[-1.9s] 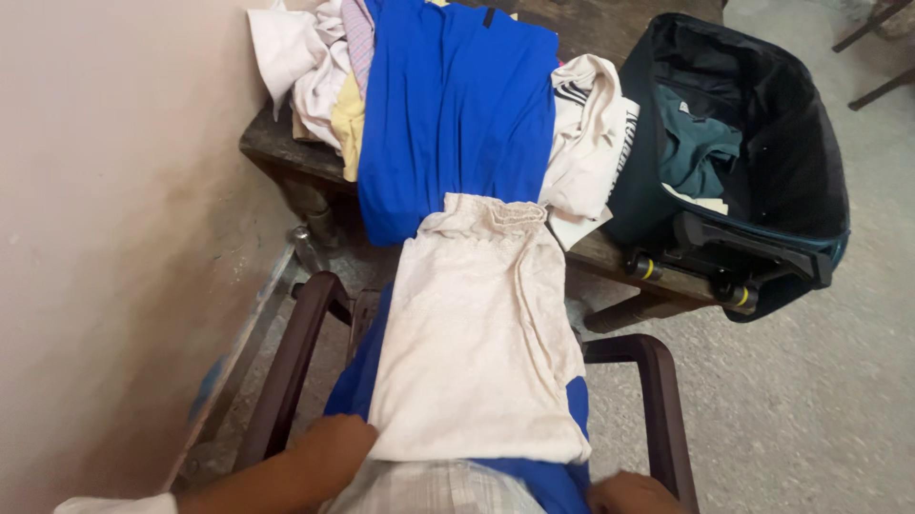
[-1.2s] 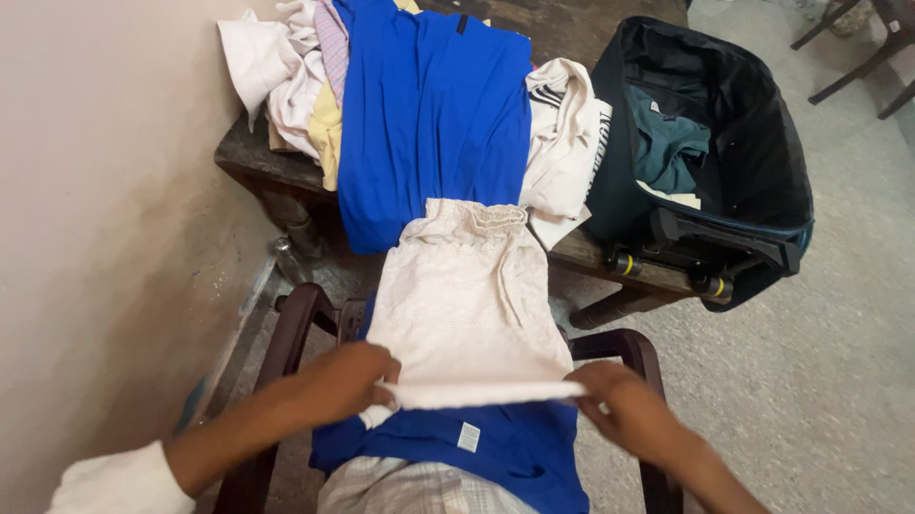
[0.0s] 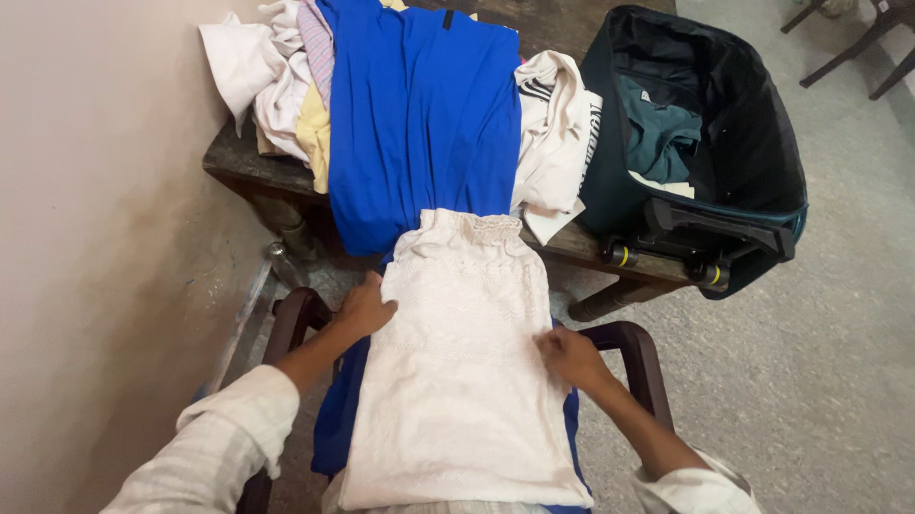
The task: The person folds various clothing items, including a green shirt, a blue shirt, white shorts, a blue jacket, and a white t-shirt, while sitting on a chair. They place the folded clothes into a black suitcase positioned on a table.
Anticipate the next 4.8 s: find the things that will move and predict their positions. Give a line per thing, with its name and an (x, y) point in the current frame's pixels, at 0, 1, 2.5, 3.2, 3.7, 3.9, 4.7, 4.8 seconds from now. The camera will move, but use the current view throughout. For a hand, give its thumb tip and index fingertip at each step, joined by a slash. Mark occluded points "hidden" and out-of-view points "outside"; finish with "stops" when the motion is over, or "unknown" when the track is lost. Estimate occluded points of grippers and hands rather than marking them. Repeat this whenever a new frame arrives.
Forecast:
white shorts with elastic waistband: (463, 364) (465, 361) (469, 351) (468, 382) (468, 401) (462, 413) (476, 290) (469, 301)
left hand: (394, 304)/(375, 277) (398, 289)/(384, 259) (423, 246)/(424, 220) (421, 293)/(420, 279) (399, 372)/(401, 359) (401, 348)/(403, 322) (404, 253)/(412, 234) (391, 290)/(404, 269)
right hand: (535, 337)/(546, 346) (532, 282)/(540, 270) (512, 251)/(517, 227) (535, 295)/(534, 282) (554, 401)/(535, 382) (530, 366)/(531, 337) (560, 287)/(561, 264) (561, 328)/(557, 303)

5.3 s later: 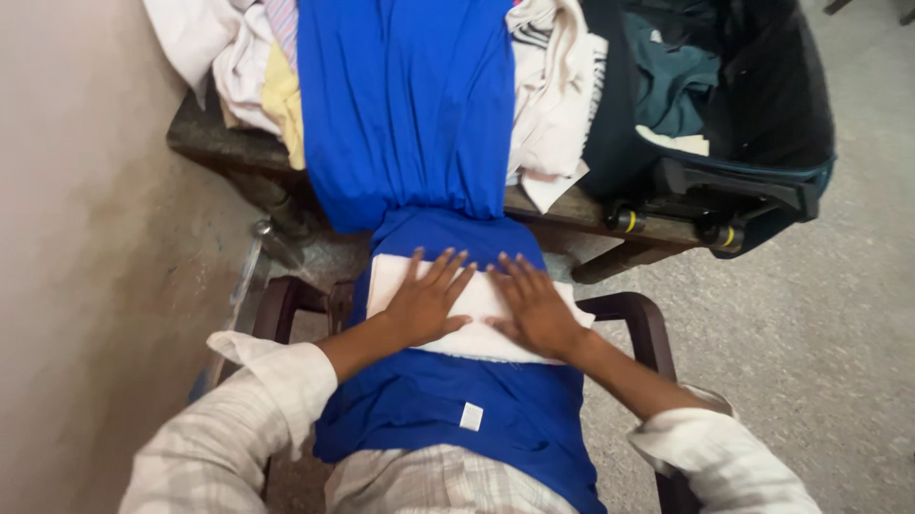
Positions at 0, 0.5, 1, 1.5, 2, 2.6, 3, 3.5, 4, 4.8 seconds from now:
white shorts with elastic waistband: (479, 308) (467, 326) (508, 270) (482, 298) (755, 116) (732, 136) (728, 136) (707, 138) (718, 123) (718, 123)
blue zip jacket with white stripes: (405, 97) (405, 97) (405, 97) (405, 97) (405, 97) (405, 97) (405, 97) (405, 97) (405, 97) (408, 73)
left hand: (465, 323)/(468, 270) (410, 314)/(407, 276) (405, 227)/(418, 231) (420, 258)/(427, 264) (569, 6)/(596, 22) (491, 253)/(499, 265) (485, 264)/(493, 268) (478, 270)/(483, 272) (432, 233)/(431, 231) (306, 105)/(292, 119)
right hand: (491, 321)/(495, 269) (538, 334)/(527, 290) (615, 255)/(590, 254) (559, 286)/(566, 258) outside (768, 130)/(787, 159) (759, 146)/(819, 148) (698, 158)/(730, 143) (682, 81)/(682, 84) (569, 104)/(566, 125)

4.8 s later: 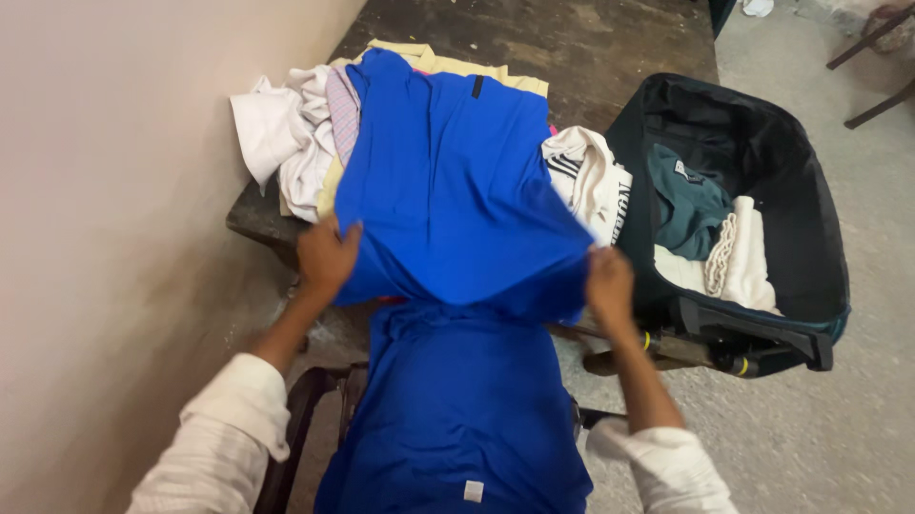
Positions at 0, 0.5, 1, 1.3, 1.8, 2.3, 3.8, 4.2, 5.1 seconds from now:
blue zip jacket with white stripes: (455, 193) (476, 243) (505, 371) (468, 453) (472, 416) (504, 434) (474, 426) (473, 435) (469, 432)
left hand: (360, 219)/(345, 227) (360, 284)/(344, 290) (359, 473)/(346, 469) outside/(330, 493) (428, 306)/(416, 282) (438, 331)/(439, 326) (492, 398)/(492, 395) (503, 401)/(489, 399) (494, 394)/(490, 395)
right hand: (601, 243)/(596, 259) (623, 293)/(618, 289) (716, 469)/(717, 479) outside (550, 307)/(569, 294) (723, 373)/(711, 377) (489, 433)/(492, 432) stops

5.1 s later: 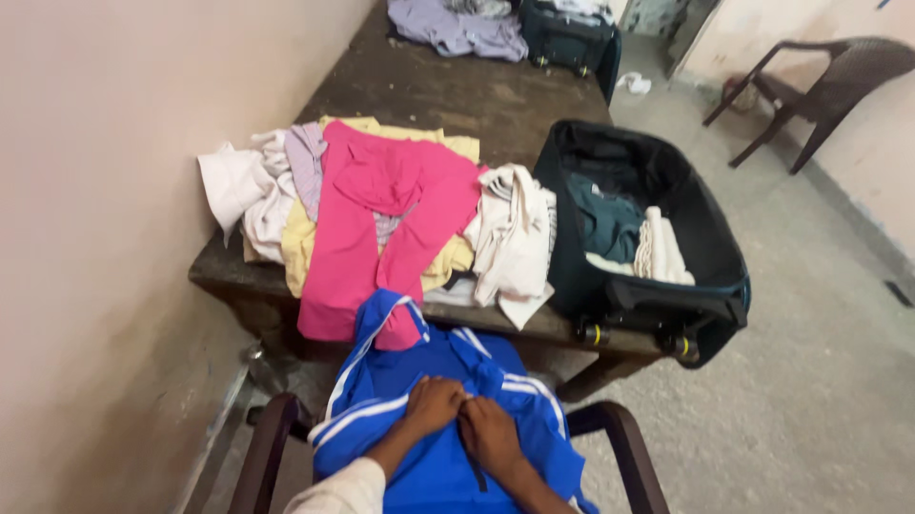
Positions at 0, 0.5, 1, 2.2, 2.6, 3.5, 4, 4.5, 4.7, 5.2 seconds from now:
blue zip jacket with white stripes: (443, 435) (440, 431) (437, 414) (457, 427) (461, 430) (494, 393) (456, 410) (428, 418) (446, 435) (448, 439)
left hand: (463, 393)/(460, 397) (464, 389)/(458, 376) (489, 469)/(461, 468) (404, 396)/(395, 370) (403, 348)/(388, 329) (462, 296)/(444, 290) (380, 306)/(370, 289) (397, 447)/(401, 409) outside/(430, 464) (365, 451)/(355, 414)
right hand: (462, 420)/(463, 411) (470, 489)/(471, 481) (478, 445)/(473, 443) (552, 342)/(568, 340) (558, 347)/(578, 333) (706, 290)/(717, 295) (567, 458)/(558, 410) (430, 479)/(410, 467) (463, 376)/(434, 341) (597, 435)/(592, 437)

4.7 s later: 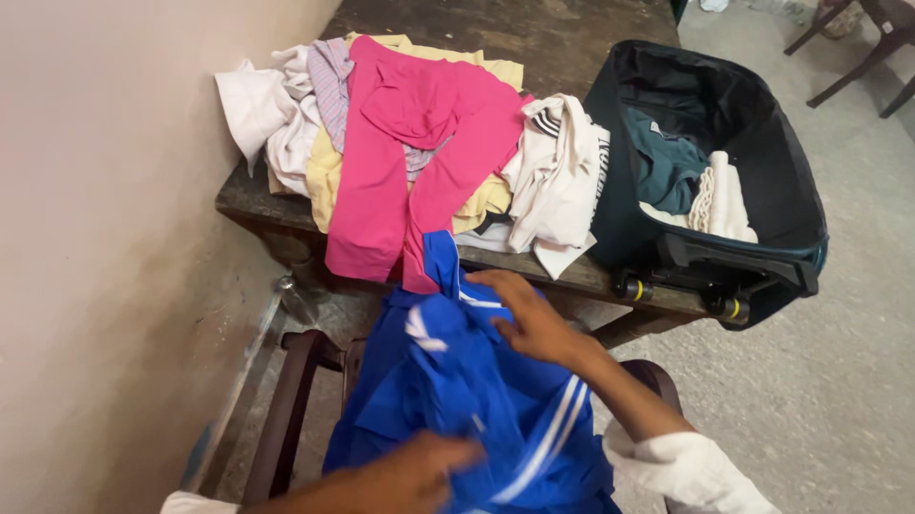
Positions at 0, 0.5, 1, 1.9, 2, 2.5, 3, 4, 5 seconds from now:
blue zip jacket with white stripes: (472, 400) (474, 407) (518, 232) (487, 301) (483, 303) (487, 296) (473, 309) (484, 369) (486, 330)
left hand: (431, 472)/(453, 424) (388, 413)/(378, 372) (389, 68)/(338, 33) (394, 391)/(378, 394) (400, 389)/(381, 388) (465, 383)/(470, 378) (423, 423)/(430, 386) (426, 367)/(418, 349) (465, 145)/(467, 146)
right hand: (492, 340)/(463, 302) (633, 412)/(627, 413) (685, 164)/(717, 126) (522, 407)/(513, 414) (521, 379)/(531, 397) (498, 449)/(486, 442) (501, 369)/(510, 367) (614, 364)/(609, 356) (622, 319)/(624, 302)

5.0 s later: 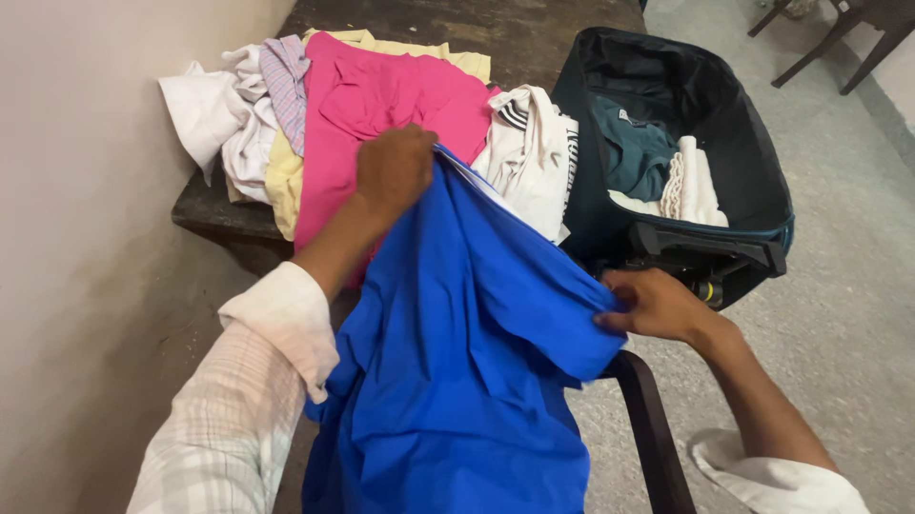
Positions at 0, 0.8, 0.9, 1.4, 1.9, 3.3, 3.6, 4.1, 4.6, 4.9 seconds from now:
blue zip jacket with white stripes: (460, 343) (449, 341) (448, 342) (435, 338) (416, 355) (467, 389) (472, 376) (461, 367) (474, 373) (478, 369)
left hand: (426, 150)/(429, 150) (440, 163)/(421, 139) (439, 164)/(420, 141) (429, 170)/(415, 140) (438, 505)/(458, 476) (454, 205)/(449, 220) (467, 205)/(456, 204) (460, 193)/(452, 201) (467, 204)/(431, 169) (464, 196)/(433, 166)
right hand: (600, 323)/(601, 305) (626, 502)/(608, 465) outside/(567, 476) (535, 420)/(514, 368) (478, 344)/(457, 292) (613, 502)/(589, 445) (603, 493)/(593, 450) (528, 441)/(532, 427) outside outside

